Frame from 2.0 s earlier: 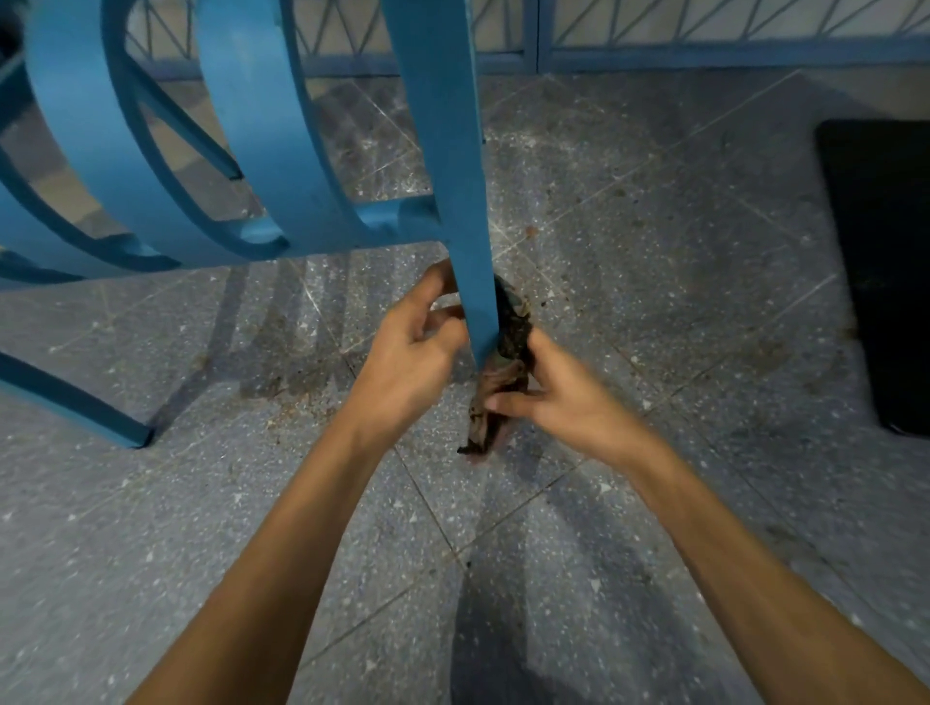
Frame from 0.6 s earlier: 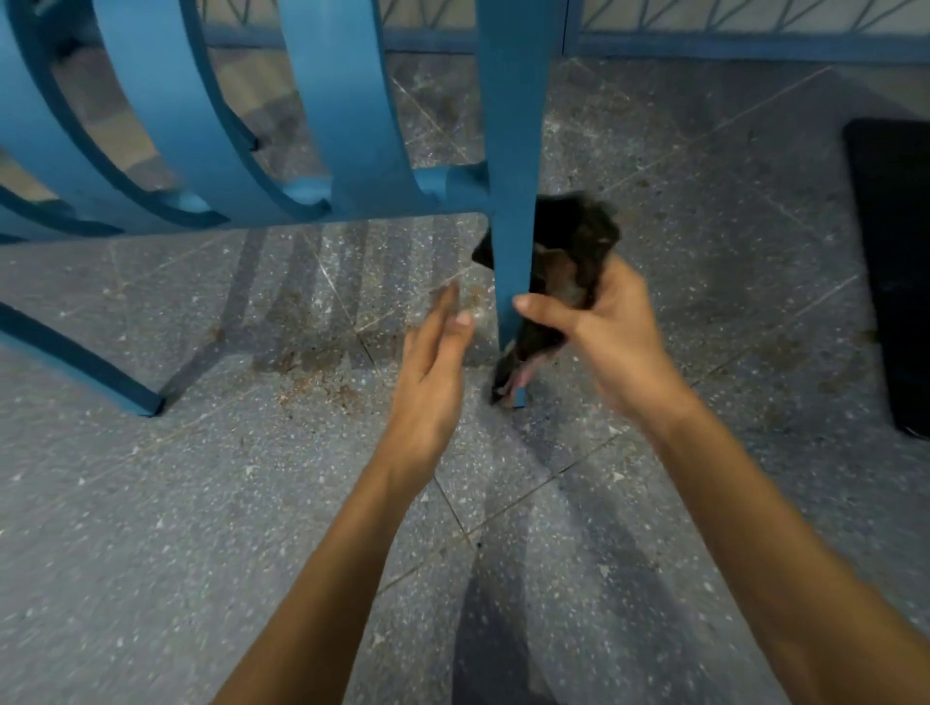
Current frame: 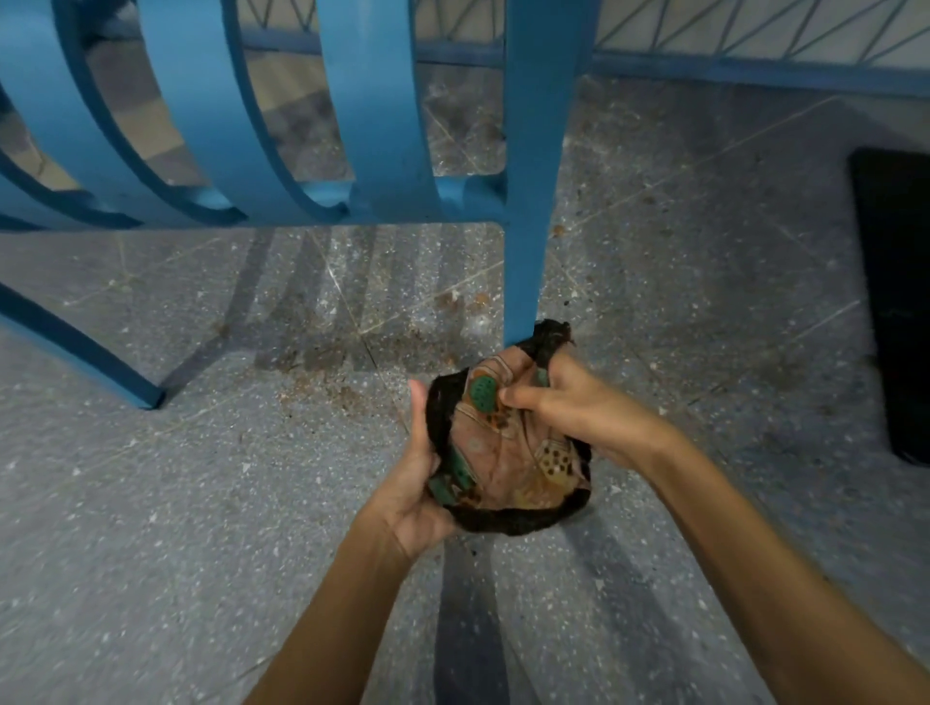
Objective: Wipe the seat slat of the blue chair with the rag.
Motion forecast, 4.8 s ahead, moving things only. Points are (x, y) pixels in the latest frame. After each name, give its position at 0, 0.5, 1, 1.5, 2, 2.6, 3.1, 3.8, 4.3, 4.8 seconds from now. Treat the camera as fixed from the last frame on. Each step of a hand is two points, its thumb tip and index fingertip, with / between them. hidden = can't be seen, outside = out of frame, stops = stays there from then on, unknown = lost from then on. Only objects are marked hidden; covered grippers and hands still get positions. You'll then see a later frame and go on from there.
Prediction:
dirty brown patterned rag: (509, 443) (418, 334) (503, 372) (490, 290) (508, 317) (518, 322) (495, 385) (499, 389) (502, 384) (405, 357)
left hand: (427, 379)/(515, 395) (453, 341)/(467, 317) (525, 422)/(515, 369) (564, 294)/(514, 242) (546, 314)/(542, 288) (547, 344)/(519, 330) (514, 391)/(501, 377) (512, 412)/(497, 382) (511, 415)/(495, 392) (451, 372)/(423, 365)
right hand: (492, 392)/(509, 368) (550, 343)/(527, 290) (557, 352)/(528, 300) (590, 298)/(564, 242) (558, 270)/(534, 220) (568, 277)/(546, 240) (516, 277)/(508, 246) (516, 281)/(508, 249) (512, 277)/(506, 244) (395, 324)/(393, 280)

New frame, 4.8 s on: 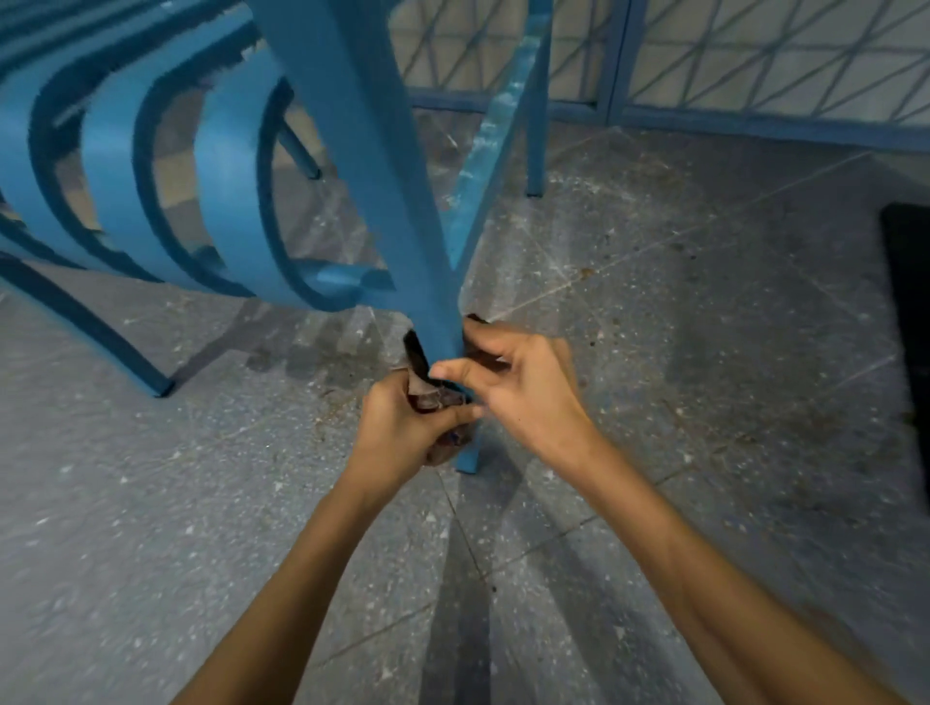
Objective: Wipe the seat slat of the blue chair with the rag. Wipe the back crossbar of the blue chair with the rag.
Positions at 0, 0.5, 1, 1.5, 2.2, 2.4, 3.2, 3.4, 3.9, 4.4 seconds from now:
dirty brown patterned rag: (436, 392) (421, 426) (388, 346) (430, 425) (427, 186) (412, 233) (227, 238) (239, 234) (195, 242) (100, 274)
blue slatted armchair: (254, 109) (254, 109) (254, 109) (254, 109) outside outside outside hidden outside outside
left hand: (480, 409)/(453, 400) (454, 422)/(445, 424) (382, 304)/(397, 336) (467, 416)/(472, 414) outside outside unknown
right hand: (433, 364)/(431, 323) (473, 338)/(454, 330) (485, 337)/(464, 326) (412, 343)/(394, 361) (436, 237)/(388, 110) (383, 282)/(342, 211) (253, 293)/(206, 217) (250, 275)/(213, 218) (195, 257)/(195, 240) (103, 293)/(112, 257)

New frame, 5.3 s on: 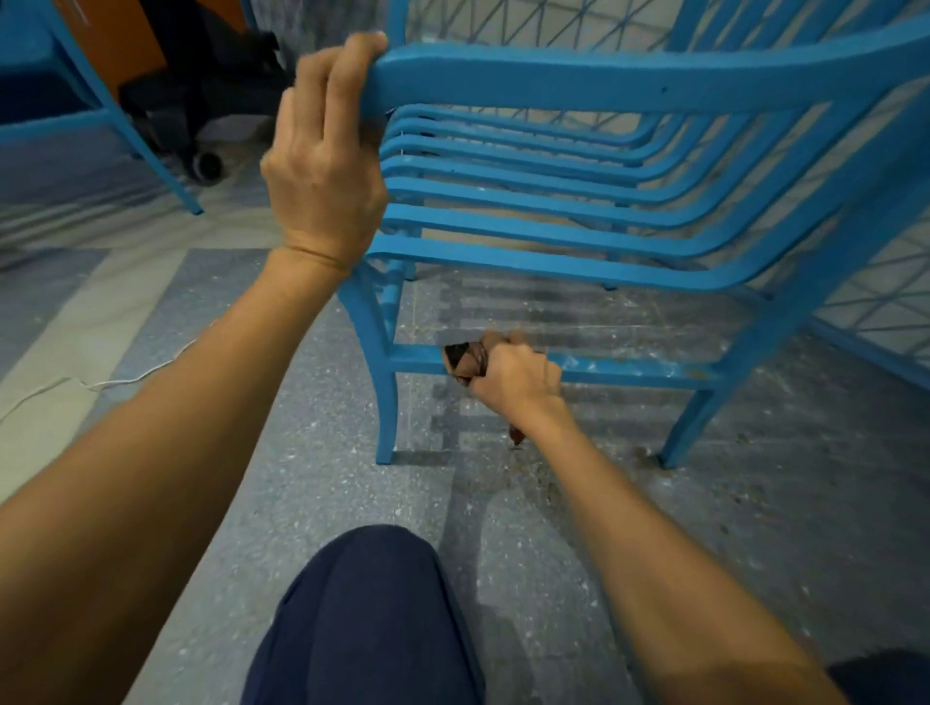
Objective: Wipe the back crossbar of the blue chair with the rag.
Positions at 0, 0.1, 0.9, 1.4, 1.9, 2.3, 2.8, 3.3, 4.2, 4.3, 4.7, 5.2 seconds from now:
dirty brown patterned rag: (477, 363) (481, 368) (491, 369) (644, 390) (641, 382) (567, 374) (591, 380) (649, 403) (679, 373) (674, 380) (711, 430) (621, 377)
left hand: (358, 99)/(371, 36) (365, 111)/(373, 31) (445, 373)/(439, 365) (485, 374)/(482, 366) (489, 374)/(480, 367) (486, 373)/(481, 368) (489, 375)/(482, 368) (523, 376)/(505, 369) (566, 376)/(561, 367) stops
right hand: (473, 370)/(485, 344) (476, 377)/(491, 346) (458, 381)/(466, 359) (595, 363)/(604, 362) (632, 371)/(642, 365) (542, 364)/(541, 357) (548, 357)/(559, 368) (620, 390)/(635, 367) (694, 351)/(699, 372) (689, 350)/(692, 374) (725, 444)/(733, 412) (610, 384)/(632, 350)

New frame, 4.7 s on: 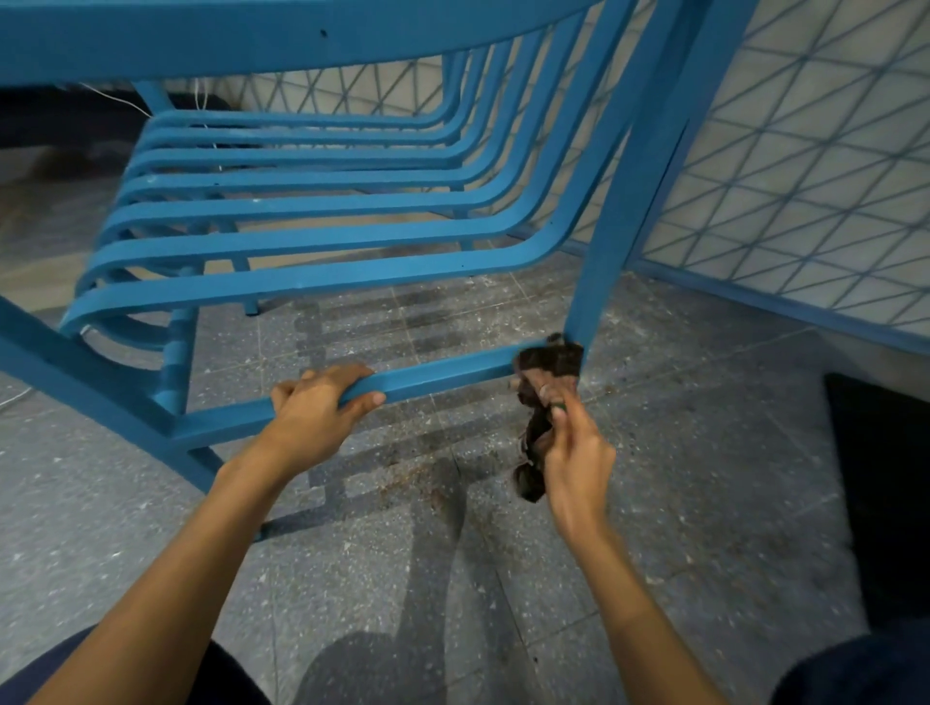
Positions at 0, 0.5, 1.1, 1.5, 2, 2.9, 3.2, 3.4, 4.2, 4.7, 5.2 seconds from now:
dirty brown patterned rag: (543, 400) (433, 370) (514, 384) (475, 353) (385, 382) (266, 426) (315, 414) (240, 429) (374, 402) (498, 370) (462, 359)
left hand: (378, 382)/(378, 371) (379, 383)/(377, 367) (381, 379)/(381, 370) (380, 381)/(382, 369) (356, 389)/(364, 379) (228, 436)/(227, 459) (151, 453)/(148, 420) (158, 447)/(156, 409) (273, 457)/(252, 482) (355, 390)/(354, 368) (413, 382)/(412, 361)
right hand: (557, 411)/(560, 376) (419, 381)/(440, 338) (527, 376)/(528, 376) (445, 349)/(436, 331) (376, 418)/(372, 341) (253, 442)/(223, 387) (310, 411)/(299, 368) (180, 436)/(218, 391) (329, 409)/(339, 365) (482, 380)/(474, 336) (508, 371)/(448, 361)

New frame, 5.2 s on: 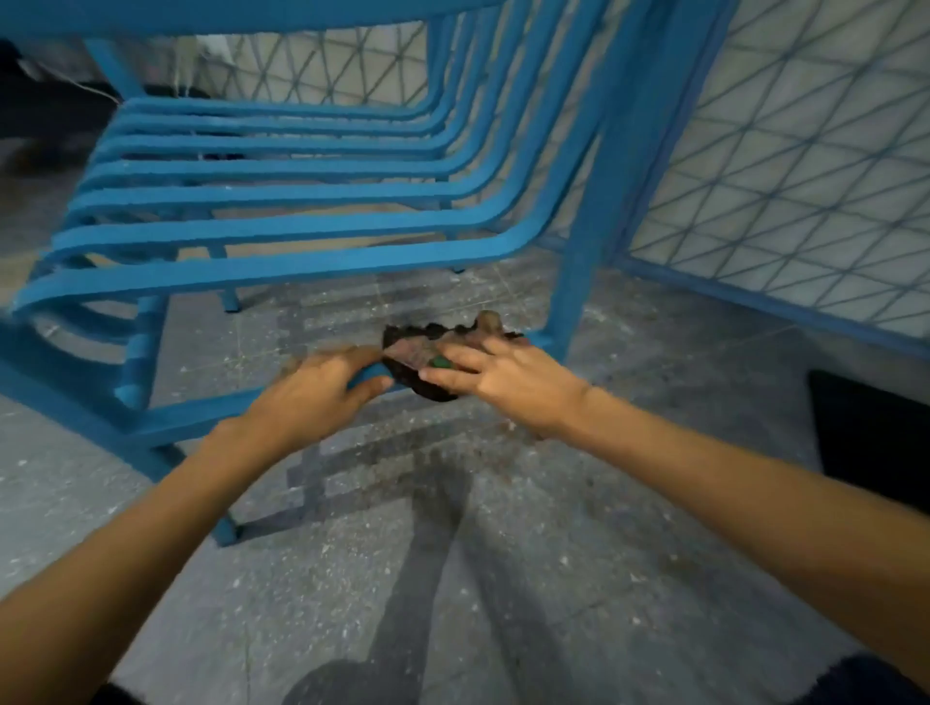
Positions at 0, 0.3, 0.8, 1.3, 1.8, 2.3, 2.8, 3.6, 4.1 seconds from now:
dirty brown patterned rag: (440, 353) (611, 372) (552, 340) (552, 307) (558, 379) (547, 391) (553, 344) (545, 402) (540, 395)
left hand: (390, 378)/(389, 356) (521, 356)/(518, 342) (536, 350)/(535, 332) (540, 349)/(535, 338) (541, 344)/(541, 328) (539, 342)/(539, 326) stops
right hand: (487, 365)/(426, 355) (631, 374)/(610, 338) (566, 340)/(563, 319) (571, 308)/(572, 279) (565, 355)/(555, 338) (556, 385)/(555, 355) (560, 329)/(568, 297) (555, 406)/(545, 388) (556, 390)/(537, 385)

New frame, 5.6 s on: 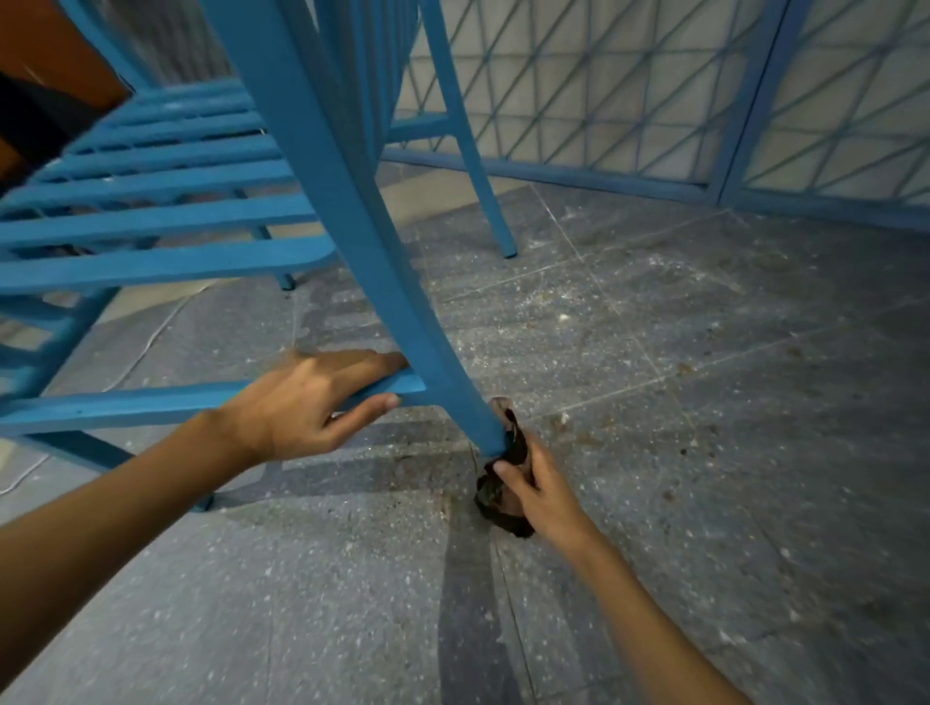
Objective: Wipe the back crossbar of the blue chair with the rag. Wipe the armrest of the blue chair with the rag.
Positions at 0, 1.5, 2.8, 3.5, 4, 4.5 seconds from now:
dirty brown patterned rag: (504, 477) (523, 486) (554, 401) (201, 384) (471, 324) (425, 340)
blue slatted armchair: (196, 196) (185, 165) (282, 138) (214, 119) stops
left hand: (396, 393)/(411, 361) (398, 305)/(415, 292) (530, 211)/(524, 205) outside outside outside
right hand: (493, 463)/(499, 423) (513, 473)/(504, 423) (549, 338)/(550, 340) (126, 433)/(100, 374) (397, 335)/(412, 297) (385, 363)/(354, 302)

